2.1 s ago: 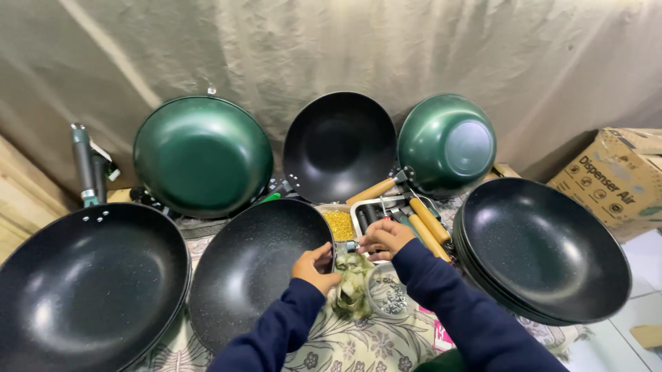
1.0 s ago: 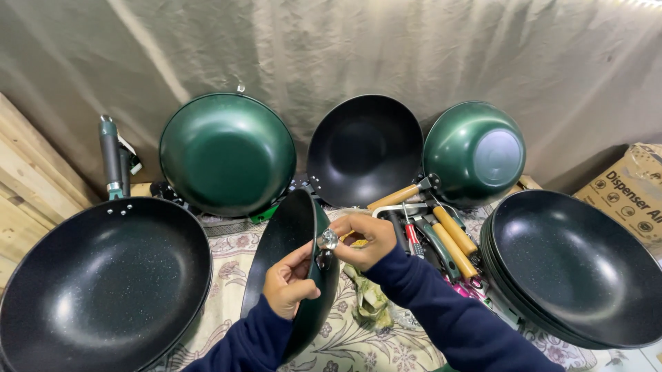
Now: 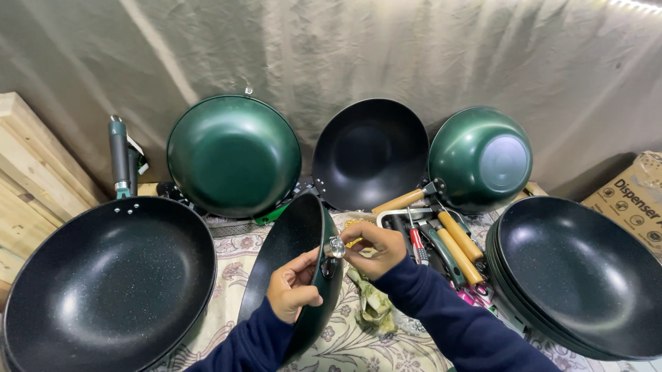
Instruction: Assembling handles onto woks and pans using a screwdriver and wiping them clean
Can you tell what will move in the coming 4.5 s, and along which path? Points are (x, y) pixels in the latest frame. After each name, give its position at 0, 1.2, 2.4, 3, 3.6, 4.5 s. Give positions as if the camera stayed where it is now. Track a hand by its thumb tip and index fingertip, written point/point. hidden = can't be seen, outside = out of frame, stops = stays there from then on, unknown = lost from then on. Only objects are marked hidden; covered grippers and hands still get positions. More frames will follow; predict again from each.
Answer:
left hand: (319, 301)/(330, 247) (313, 300)/(327, 244) (316, 303)/(329, 246) (318, 304)/(330, 249) (320, 307)/(335, 251) (319, 316)/(343, 263)
right hand: (340, 248)/(340, 243) (350, 237)/(334, 240) (341, 245)/(335, 243) (341, 249)/(332, 238) (351, 250)/(341, 245) (353, 255)/(351, 258)

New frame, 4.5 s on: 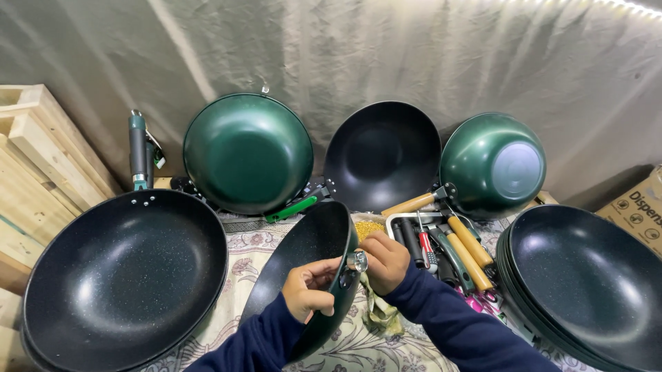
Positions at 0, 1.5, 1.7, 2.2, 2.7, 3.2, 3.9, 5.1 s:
green wok with black speckled interior and metal bracket: (300, 274) (300, 272) (301, 272) (305, 278) (315, 281) (315, 280) (304, 282) (304, 282)
left hand: (327, 313)/(353, 262) (336, 314)/(353, 261) (337, 313)/(353, 259) (367, 319)/(366, 265) (373, 347)/(389, 301) (367, 340)/(382, 313) (422, 308)/(418, 299) (381, 281)/(383, 282)
right hand: (363, 254)/(361, 257) (368, 268)/(363, 259) (367, 265)/(362, 258) (358, 253)/(384, 259) (387, 255)/(396, 256) (381, 249)/(390, 251) (412, 295)/(414, 291) (388, 278)/(386, 272)

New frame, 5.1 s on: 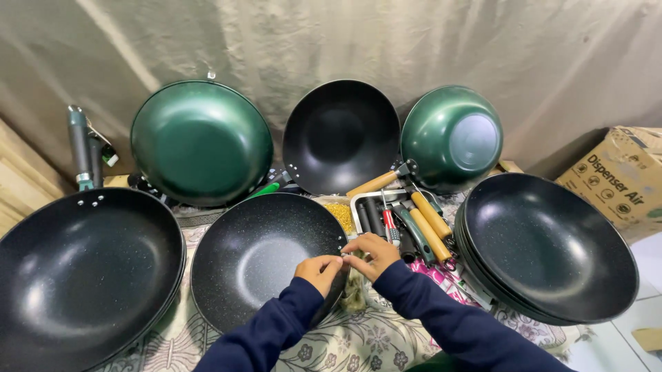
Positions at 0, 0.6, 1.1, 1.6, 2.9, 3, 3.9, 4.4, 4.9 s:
left hand: (343, 259)/(346, 259) (344, 243)/(344, 242) (342, 252)/(339, 251) (342, 251)/(341, 253) (382, 290)/(377, 284) (381, 292)/(377, 289) (389, 295)/(378, 296) (360, 267)/(345, 246) (348, 263)/(339, 244)
right hand: (347, 255)/(345, 249) (343, 244)/(340, 235) (358, 256)/(358, 255) (352, 261)/(350, 256) (381, 271)/(381, 271) (379, 270)/(380, 272) (379, 269)/(382, 270) (378, 259)/(381, 258) (376, 245)/(380, 243)

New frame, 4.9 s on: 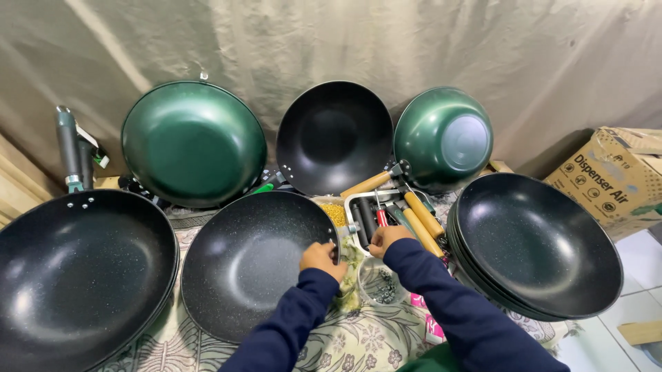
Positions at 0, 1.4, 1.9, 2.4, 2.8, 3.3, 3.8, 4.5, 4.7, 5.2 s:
green wok with black speckled interior and metal bracket: (261, 267) (256, 257) stops
left hand: (343, 265)/(334, 246) (290, 278)/(292, 246) (294, 283)/(297, 250) (289, 279)/(292, 245) (286, 277)/(288, 243) (287, 277)/(289, 243) (293, 283)/(295, 249) (295, 287)/(298, 249) (295, 287)/(299, 249) (290, 287)/(294, 253)
right hand: (370, 246)/(375, 244) (292, 243)/(291, 234) (294, 246)/(295, 237) (291, 249)/(295, 236) (296, 246)/(287, 235) (301, 245)/(291, 225) (295, 244)/(292, 237) (298, 247)/(295, 241) (296, 244)/(295, 239) (302, 245)/(288, 241)

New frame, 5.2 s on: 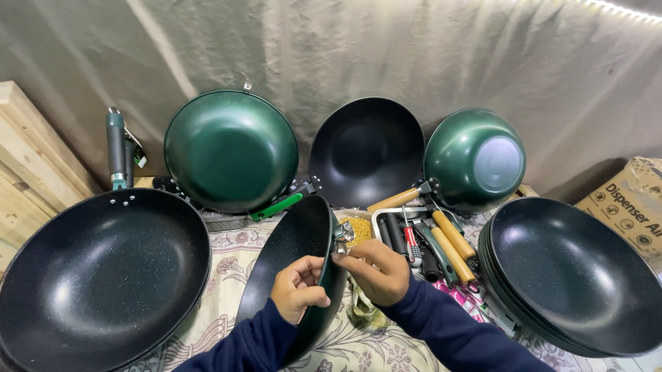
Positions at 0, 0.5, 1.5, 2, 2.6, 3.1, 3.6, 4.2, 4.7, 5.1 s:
green wok with black speckled interior and metal bracket: (291, 271) (291, 275) (291, 275) (291, 274) (292, 273) (292, 273) (292, 273) (292, 278) (290, 278) (301, 285)
left hand: (328, 304)/(331, 268) (333, 309)/(340, 272) (336, 310)/(340, 276) (329, 306)/(328, 247) (329, 310)/(344, 261) (332, 309)/(346, 262) (333, 312)/(344, 243) (334, 318)/(354, 253) (352, 299)/(350, 243) (379, 294)/(368, 248)
right hand: (351, 262)/(337, 257) (358, 260)/(347, 261) (359, 264)/(346, 265) (347, 264)/(346, 255) (348, 257)/(345, 254) (350, 255)/(349, 255) (361, 244)/(354, 241) (371, 247)/(360, 245) (361, 249)/(354, 238) (364, 264)/(364, 242)

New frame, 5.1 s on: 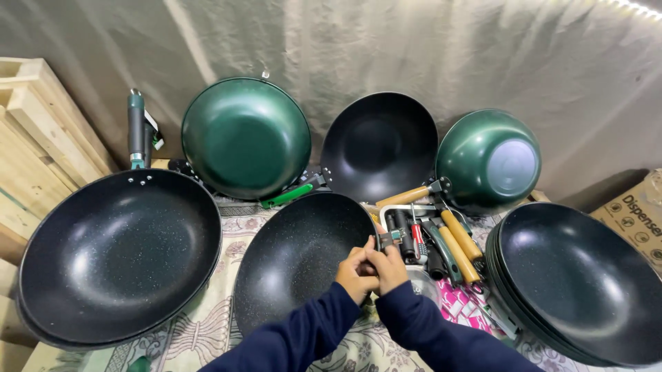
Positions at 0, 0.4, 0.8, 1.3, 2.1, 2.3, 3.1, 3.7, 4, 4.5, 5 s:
green wok with black speckled interior and metal bracket: (305, 271) (313, 273) (319, 285) (316, 291) (315, 275) (311, 276) (312, 266) stops
red-handled screwdriver: (417, 234) (417, 234) (417, 234) (417, 234) (417, 234) (417, 234) (412, 221) (415, 218) (411, 205) (321, 231) (309, 232)
left hand: (381, 284)/(373, 239) (357, 268)/(364, 244) (289, 234)/(294, 201) (272, 222)/(273, 218) (250, 229)/(246, 230) (257, 232)/(252, 213) (418, 236)/(406, 222) (433, 234)/(411, 221) (389, 244)/(377, 227) (320, 250)/(318, 243) (322, 267)/(310, 246)
right hand: (368, 254)/(370, 233) (377, 250)/(381, 226) (369, 249)/(371, 236) (367, 253)/(368, 238) (375, 260)/(375, 236) (369, 245)/(370, 225) (414, 227)/(417, 229) (412, 223)/(424, 228) (397, 217)/(413, 225) (318, 236)/(318, 248) (312, 247)/(314, 253)

